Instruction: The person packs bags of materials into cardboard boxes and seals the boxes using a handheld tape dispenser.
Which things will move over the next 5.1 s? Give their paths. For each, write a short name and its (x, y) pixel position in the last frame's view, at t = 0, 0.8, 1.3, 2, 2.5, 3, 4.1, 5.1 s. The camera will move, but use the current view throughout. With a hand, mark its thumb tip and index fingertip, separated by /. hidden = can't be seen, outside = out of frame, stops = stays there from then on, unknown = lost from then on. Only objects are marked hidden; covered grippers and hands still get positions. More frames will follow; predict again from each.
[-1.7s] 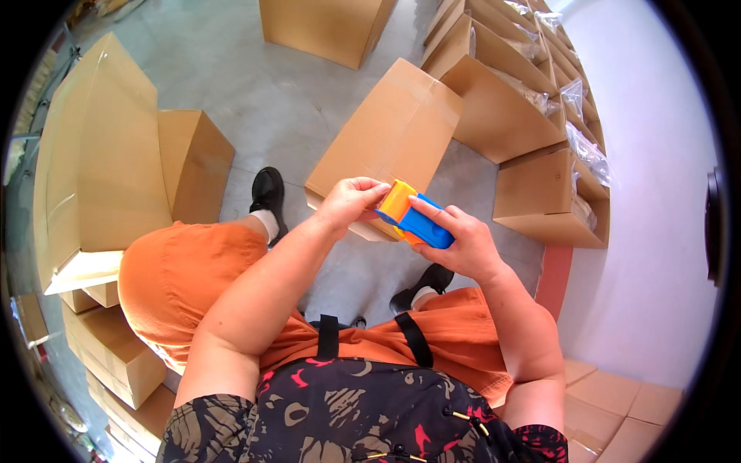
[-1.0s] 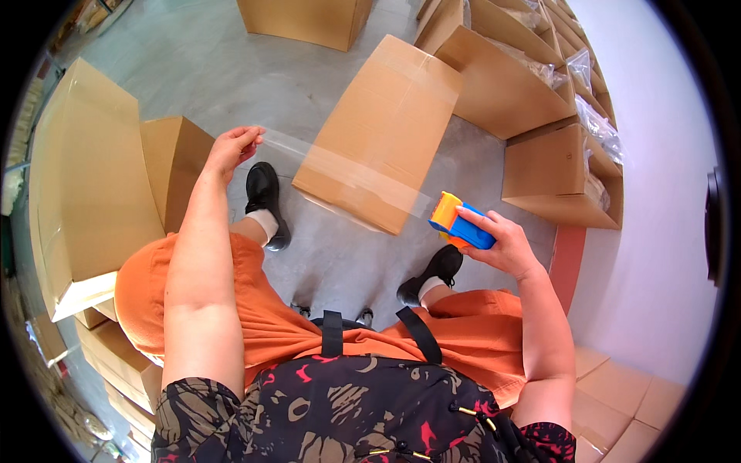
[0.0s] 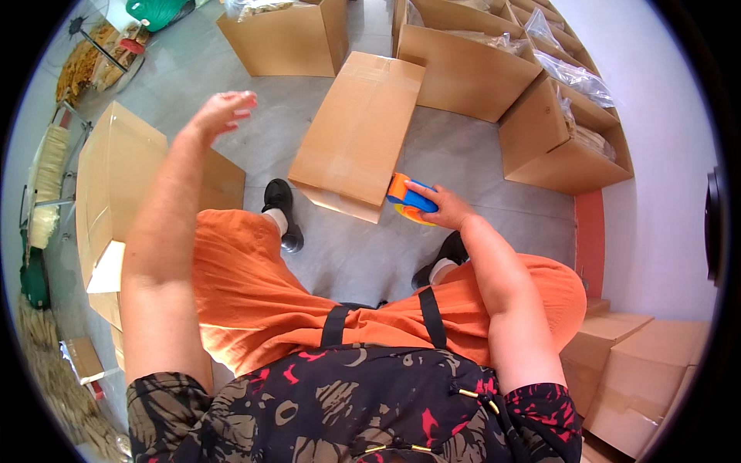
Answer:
blue and orange tape dispenser with yellow roll: (411, 197) (417, 206) (253, 140) (348, 163) (414, 198) (361, 189) (337, 178) (333, 199)
taped cardboard box: (358, 132) (365, 133) (310, 116) (302, 130) (338, 134) (338, 140) (289, 121) (288, 115)
left hand: (250, 92)/(254, 100) (314, 163)/(313, 148) (222, 140)/(232, 141) (247, 150)/(246, 157) (299, 169)/(289, 159) (270, 150)/(272, 149) (234, 140)/(231, 127) (285, 201)/(302, 186)
right hand: (420, 216)/(408, 183) (423, 224)/(415, 194) (273, 153)/(264, 138) (366, 173)/(342, 156) (425, 215)/(405, 188) (378, 207)/(356, 173) (351, 196)/(331, 168) (326, 209)/(314, 185)

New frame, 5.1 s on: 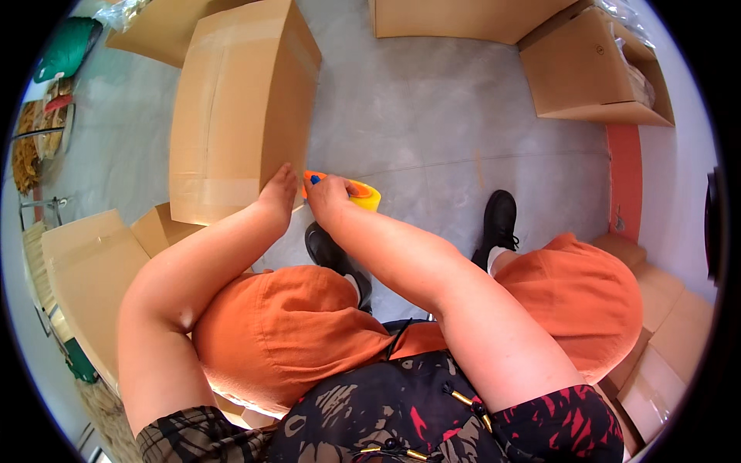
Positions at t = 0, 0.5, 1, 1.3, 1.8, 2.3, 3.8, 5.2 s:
blue and orange tape dispenser with yellow roll: (338, 190) (321, 183) (441, 76) (615, 113) (648, 119) (651, 131) (621, 184) (535, 192)
taped cardboard box: (241, 110) (237, 114) (234, 108) (220, 111) stops
cardboard box with bagged materials: (457, 16) (457, 16) (457, 16) (457, 16) outside (464, 155) (425, 181) (421, 163)
left hand: (280, 218)/(294, 189) (283, 219)/(296, 192) (268, 215)/(271, 193) (369, 38)/(381, 12) (456, 7)/(446, 1) (362, 250)/(363, 238) (255, 149)/(209, 117) (393, 197)/(367, 165)
right hand: (334, 207)/(308, 179) (339, 207)/(328, 170) (459, 48)/(448, 31) (664, 113)/(628, 86) (687, 134)/(661, 102) (687, 145)/(666, 113) (646, 192)/(639, 168) (533, 216)/(568, 160)

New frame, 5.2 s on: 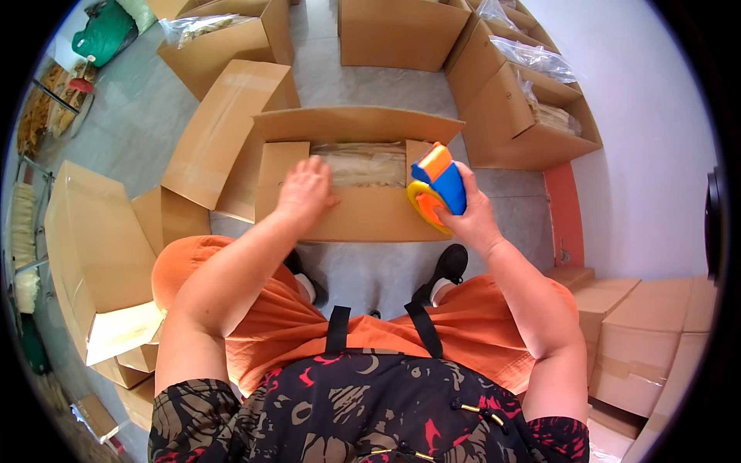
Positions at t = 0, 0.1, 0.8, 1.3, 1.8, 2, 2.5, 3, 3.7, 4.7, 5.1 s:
blue and orange tape dispenser with yellow roll: (437, 188) (440, 183) (411, 116) (398, 121) (378, 141) (425, 147) (465, 184) (450, 193) (430, 187) (397, 175) (414, 181)
cardboard box with bagged materials: (359, 177) (360, 176) (351, 188) (352, 185) (353, 196) (375, 190) (386, 185) (381, 188) (393, 182) stops
strip of clear tape: hidden hidden hidden hidden hidden hidden hidden hidden hidden (314, 141) (322, 109)
left hand: (340, 205)/(325, 181) (385, 232)/(385, 194) (394, 242)/(404, 194) (390, 243)/(392, 187) (390, 254)/(386, 194) (402, 256)/(413, 198) (414, 248)/(428, 191) (363, 238)/(393, 182) (402, 156)/(412, 166) (264, 111)/(272, 117) (257, 57)/(268, 58)
right hand: (439, 207)/(458, 162) (439, 202)/(458, 158) (409, 113)/(416, 92) (405, 117)/(405, 114) (391, 140)/(395, 141) (433, 148)/(432, 148) (468, 202)/(482, 180) (456, 214)/(473, 192) (440, 210)/(455, 188) (408, 201)/(394, 162) (423, 208)/(416, 167)

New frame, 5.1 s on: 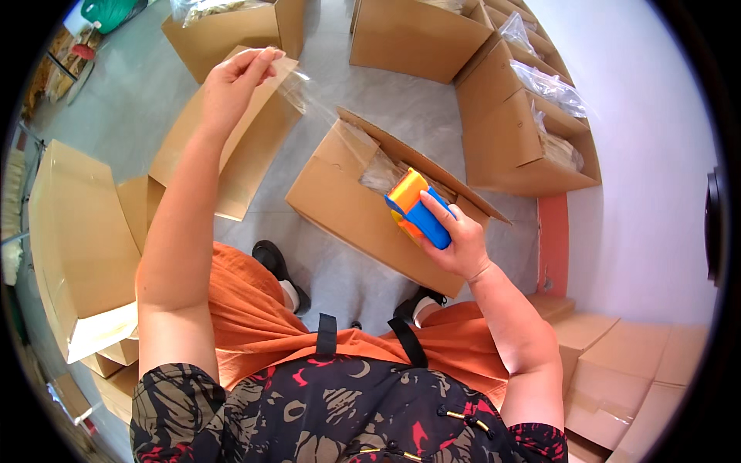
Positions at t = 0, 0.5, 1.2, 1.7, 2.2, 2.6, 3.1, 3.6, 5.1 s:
blue and orange tape dispenser with yellow roll: (418, 208) (431, 209) (502, 166) (520, 180) (529, 134) (571, 143) (580, 139) (603, 146) (516, 166)
strip of clear tape: (333, 122) (366, 94) (390, 66) (464, 57) (568, 176) (594, 191) (598, 191) (621, 215) (558, 192)
left hand: (270, 53)/(281, 55) outside/(323, 6) (306, 19)/(304, 23) outside (566, 275)/(590, 248) (560, 282)/(579, 257) (545, 281)/(573, 257) (561, 310)/(590, 283) (439, 269)/(453, 240)
right hand: (423, 235)/(423, 195) (432, 234)/(443, 194) (507, 184)/(518, 124) (518, 202)/(525, 144) (524, 147)/(552, 116) (568, 144)/(599, 132) (581, 139)/(615, 146) (600, 141)/(633, 162) (529, 171)/(548, 156)

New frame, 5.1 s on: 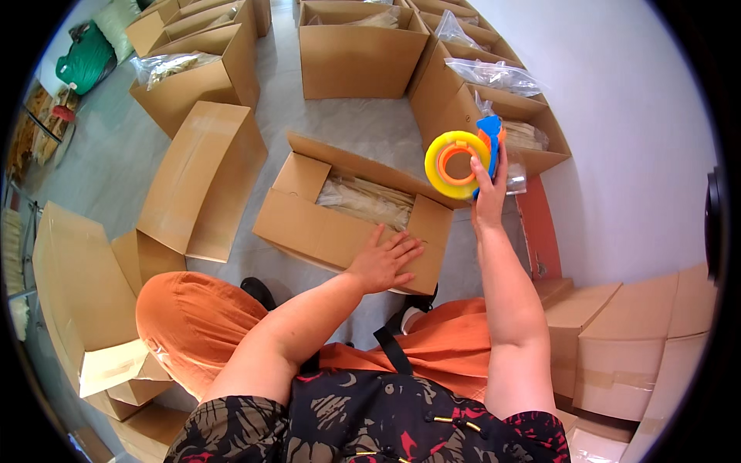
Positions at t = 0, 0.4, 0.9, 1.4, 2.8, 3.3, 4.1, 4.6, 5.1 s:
blue and orange tape dispenser with yellow roll: (463, 160) (433, 202) (453, 169) (411, 160) (392, 228) (381, 234) (382, 228) (378, 231) (370, 231)
cardboard box with bagged materials: (357, 213) (354, 223) (351, 227) (345, 226) (355, 229) stops
strip of clear tape: (513, 174) (461, 154) (484, 123) hidden (361, 196) (371, 198) (307, 156) (290, 204) (263, 182)
left hand: (412, 277)/(420, 245) (383, 268)/(394, 232) (374, 278)/(382, 229) (363, 280)/(383, 226) (336, 190)/(341, 197) (386, 185)/(381, 186) (285, 128)/(290, 132) (259, 186)/(248, 180) (258, 179)/(251, 168)
right hand: (476, 160)/(496, 141) (436, 206)/(463, 175) (463, 170)/(487, 146) (406, 154)/(430, 139) (404, 251)/(394, 213) (398, 257)/(380, 220) (396, 253)/(381, 215) (397, 254)/(373, 218) (391, 254)/(364, 218)

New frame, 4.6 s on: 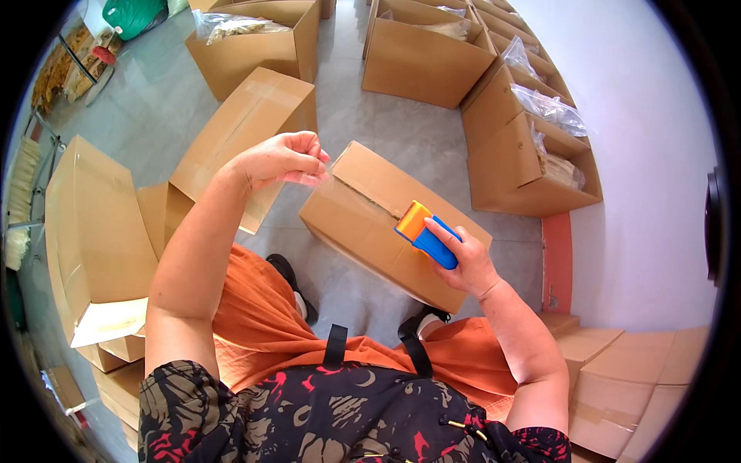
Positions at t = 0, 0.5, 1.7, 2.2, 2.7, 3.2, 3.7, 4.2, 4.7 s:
blue and orange tape dispenser with yellow roll: (427, 235) (420, 233) (419, 221) (417, 222) (421, 222) (416, 223) (420, 222) stops
strip of clear tape: (351, 191) (332, 163) (202, 297) (209, 291) (216, 286) (186, 294) (195, 291) (198, 301) (177, 318)
left hand: (324, 166)/(314, 157) (326, 159)/(320, 147) (184, 312)/(171, 289) (218, 315)/(195, 280) (237, 325)/(222, 292) (180, 313)/(154, 288) (174, 308)/(168, 293) (194, 339)/(193, 338) (360, 243)/(363, 191)
right hand: (439, 260)/(428, 222) (434, 259)/(419, 220) (425, 243)/(418, 203) (426, 243)/(421, 204) (429, 244)/(424, 205) (428, 244)/(422, 204) (430, 244)/(426, 204) stops

